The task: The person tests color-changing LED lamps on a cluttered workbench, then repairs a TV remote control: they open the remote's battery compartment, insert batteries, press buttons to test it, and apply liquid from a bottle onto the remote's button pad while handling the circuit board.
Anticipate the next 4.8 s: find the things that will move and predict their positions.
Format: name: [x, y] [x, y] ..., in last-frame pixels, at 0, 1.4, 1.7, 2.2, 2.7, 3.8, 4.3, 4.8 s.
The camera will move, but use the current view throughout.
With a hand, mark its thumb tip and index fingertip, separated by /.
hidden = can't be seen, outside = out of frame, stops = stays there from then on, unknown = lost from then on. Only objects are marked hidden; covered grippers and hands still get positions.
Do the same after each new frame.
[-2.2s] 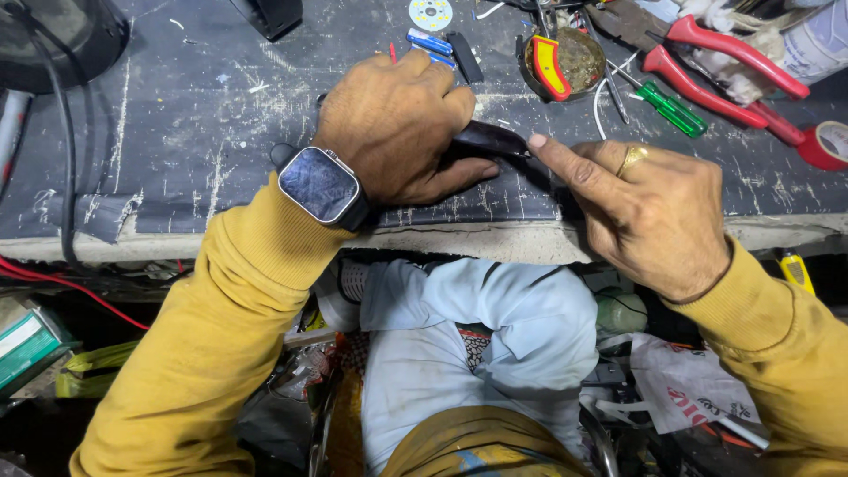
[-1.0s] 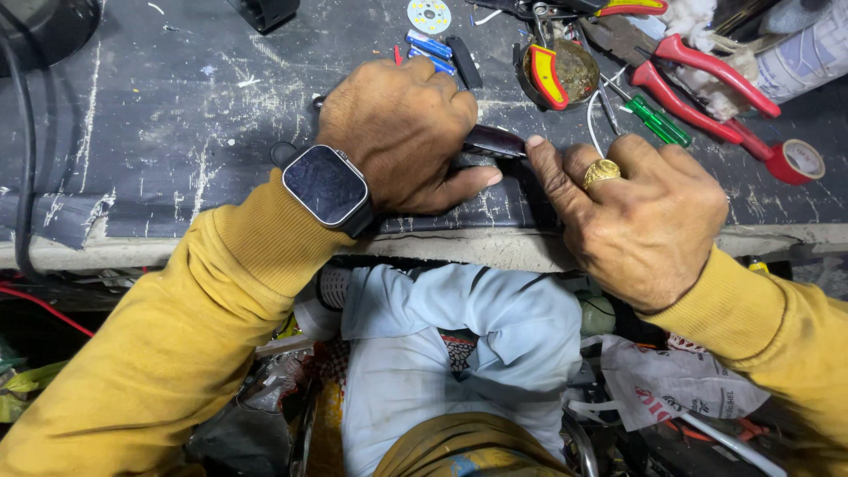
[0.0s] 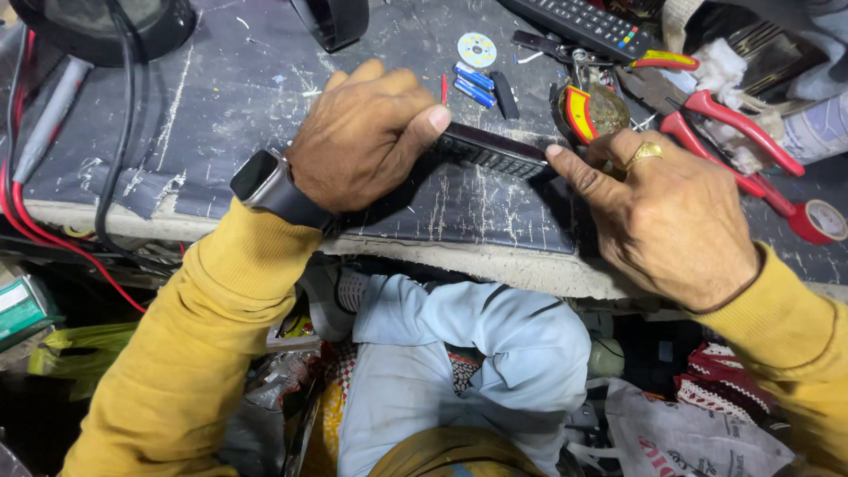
black remote front shell with rubber keypad: [466, 150] [439, 138] [429, 134] [452, 146] [466, 151] [455, 149] [436, 141] [443, 141]
remote back shell with green circuit board: [470, 135] [444, 122] [431, 119] [455, 128] [469, 133] [457, 129] [437, 123] [435, 122]
left hand: [446, 120]/[424, 126] [449, 199]/[435, 115] [451, 192]/[436, 113] [453, 198]/[436, 128] [448, 197]/[435, 132] [450, 195]/[437, 125] [438, 174]/[391, 112] [412, 160]/[402, 112]
right hand: [603, 200]/[551, 152] [508, 152]/[464, 113] [481, 139]/[447, 110] [545, 153]/[507, 129] [575, 184]/[530, 143] [528, 161]/[482, 126] [516, 158]/[465, 119] [491, 149]/[437, 111]

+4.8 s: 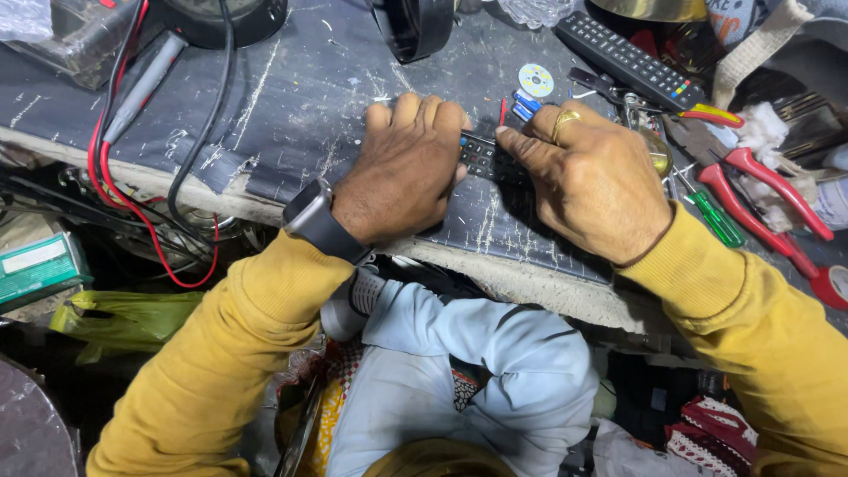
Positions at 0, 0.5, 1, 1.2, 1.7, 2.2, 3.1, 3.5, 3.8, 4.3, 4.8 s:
black remote front shell with rubber keypad: [493, 160] [488, 159] [482, 159] [472, 163] [471, 158] [489, 167] [521, 209] [516, 141] [527, 115] [545, 79] [541, 78]
remote back shell with green circuit board: [489, 142] [476, 137] [462, 135] [459, 143] [463, 144] [485, 163] [526, 198] [525, 137] [539, 112] [565, 83] [563, 89]
yellow-handled screwdriver: hidden hidden hidden hidden hidden hidden hidden [577, 122] [604, 100] [631, 81] [627, 82]
left hand: [460, 174]/[459, 128] [452, 177]/[455, 134] [457, 174]/[450, 126] [459, 177]/[444, 139] [463, 177]/[446, 154] [462, 177]/[443, 149] [460, 173]/[460, 153] [493, 135]/[490, 32] [537, 129]/[546, 85] [560, 101]/[572, 28] [546, 84]/outside
right hand: [542, 174]/[499, 132] [515, 163]/[472, 129] [511, 159]/[461, 128] [517, 174]/[466, 136] [505, 172]/[465, 140] [503, 153]/[454, 136] [534, 168]/[521, 120] [520, 173]/[517, 142] [531, 154]/[526, 105] [544, 136]/[546, 91] [547, 153]/[544, 95]

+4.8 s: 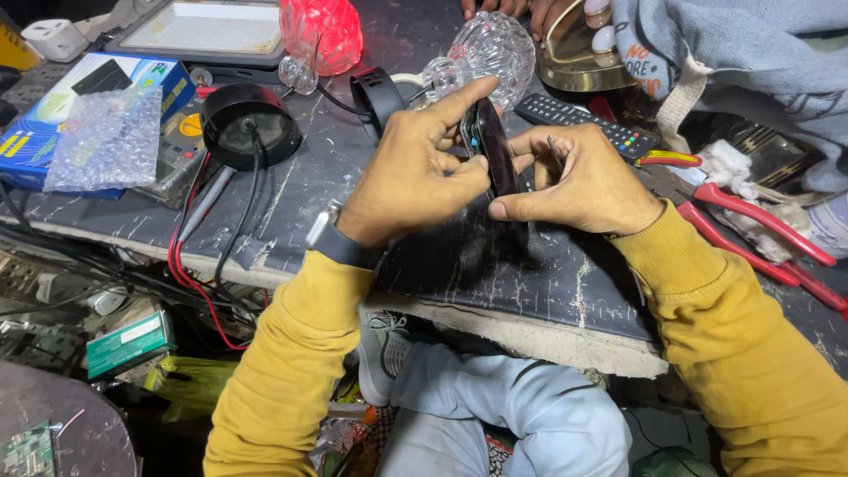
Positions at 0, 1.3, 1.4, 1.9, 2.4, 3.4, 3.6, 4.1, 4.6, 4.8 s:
black remote front shell with rubber keypad: [480, 156] [496, 166] [493, 174] [491, 175] [487, 164] [442, 181] [448, 178] [467, 213] stops
remote back shell with green circuit board: [500, 162] [517, 154] [516, 163] [518, 170] [513, 162] [573, 109] [571, 112] [577, 112] [555, 136] [556, 137]
yellow-handled screwdriver: [554, 148] hidden hidden hidden hidden [613, 189] [613, 194] [617, 192] [608, 171] [605, 173]
left hand: [480, 160]/[489, 81] [514, 190]/[518, 145] [514, 201]/[521, 156] [501, 198]/[512, 162] [508, 195]/[516, 182] [460, 195]/[434, 204] [456, 195]/[413, 213] [575, 90]/[569, 57] [556, 125]/[568, 122] [559, 129]/[568, 123]
right hand: [498, 213]/[492, 168] [514, 211]/[504, 166] [508, 223]/[500, 182] [503, 223]/[500, 190] [506, 207]/[513, 175] [562, 147]/[576, 147] [561, 152]/[568, 150] [561, 154]/[560, 125] [547, 176]/[540, 136] [548, 173]/[539, 140]

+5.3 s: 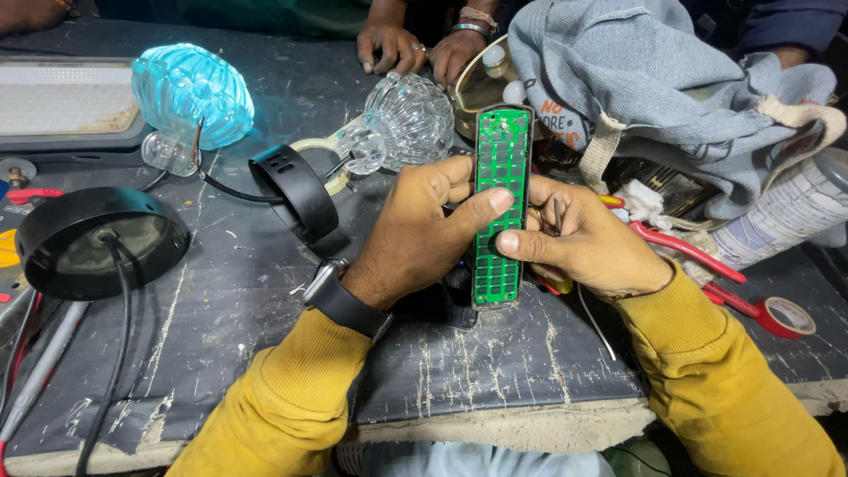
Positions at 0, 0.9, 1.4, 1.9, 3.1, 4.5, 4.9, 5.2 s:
black remote front shell with rubber keypad: [424, 305] [424, 305] [424, 305] [424, 305] [424, 305] [424, 305] [424, 305] [381, 299]
remote back shell with green circuit board: [501, 207] [500, 203] [498, 213] [485, 231] [501, 260] [545, 257] [553, 366] [553, 366]
yellow-handled screwdriver: [558, 233] [560, 266] [561, 269] [586, 260] [510, 287] [510, 287] [510, 287] hidden
left hand: [502, 197]/[508, 193] [487, 167]/[479, 206] [491, 178]/[503, 169] [489, 188]/[495, 155] [513, 226]/[517, 186] unknown
right hand: [502, 241]/[481, 208] [523, 196]/[499, 217] [514, 202]/[484, 221] [534, 191]/[531, 176] [570, 159]/[525, 181] [572, 174]/[570, 192] [474, 247]/[476, 226] [412, 318]/[408, 264]

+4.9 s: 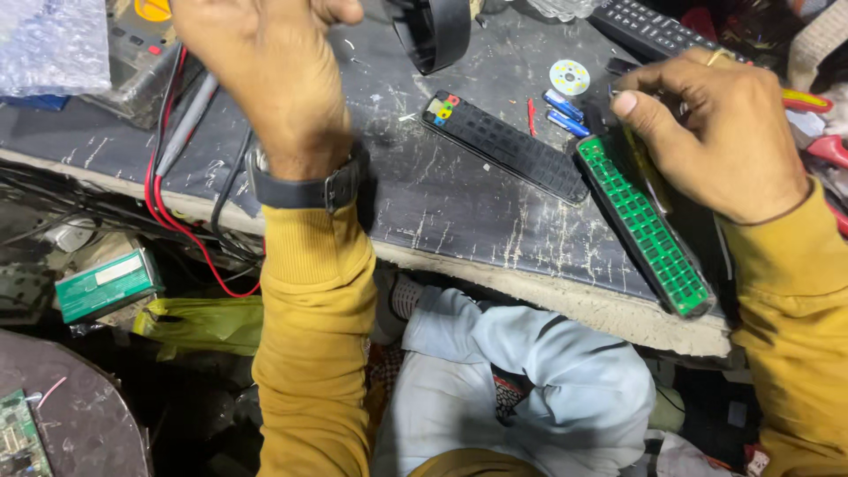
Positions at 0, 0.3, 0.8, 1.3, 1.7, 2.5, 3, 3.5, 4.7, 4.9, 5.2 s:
black remote front shell with rubber keypad: [505, 147] [500, 144] [506, 130] [550, 72] [549, 74] [511, 113] [491, 138] [492, 136] outside outside [697, 11]
right hand: [612, 114]/[620, 93] [512, 180]/[527, 120] [521, 156]/[562, 86] [547, 120]/[642, 55] [545, 126]/[642, 55] [594, 98]/[608, 55] [641, 63]/[620, 47] [650, 59]/[626, 43] outside/[725, 22] outside/[739, 29] [748, 9]/[705, 45]

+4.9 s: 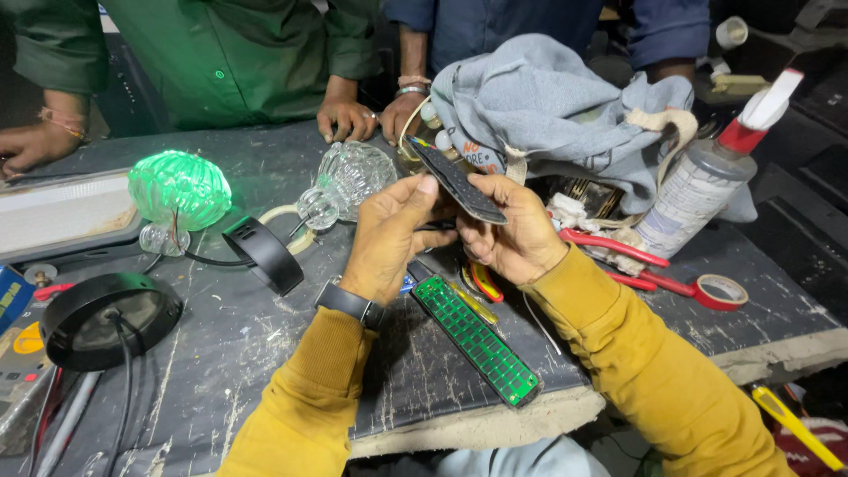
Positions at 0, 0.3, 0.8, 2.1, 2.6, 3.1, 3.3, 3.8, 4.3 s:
black remote front shell with rubber keypad: [456, 182] [444, 196] [418, 212] [412, 203] [415, 207] [413, 203] [412, 200] [418, 209] [420, 210]
left hand: [424, 180]/[449, 178] [403, 171]/[444, 174] [386, 171]/[437, 184] [377, 164]/[426, 169] [383, 164]/[432, 172] [386, 165]/[436, 182] [385, 163]/[430, 166] [395, 168]/[437, 170] [399, 170]/[438, 165]
right hand: [481, 176]/[468, 201] [468, 188]/[456, 214] [444, 208]/[431, 234] [435, 213]/[424, 245] [454, 192]/[428, 232] [459, 190]/[436, 234] [536, 140]/[476, 178] [611, 111]/[498, 139] [605, 113]/[501, 136]

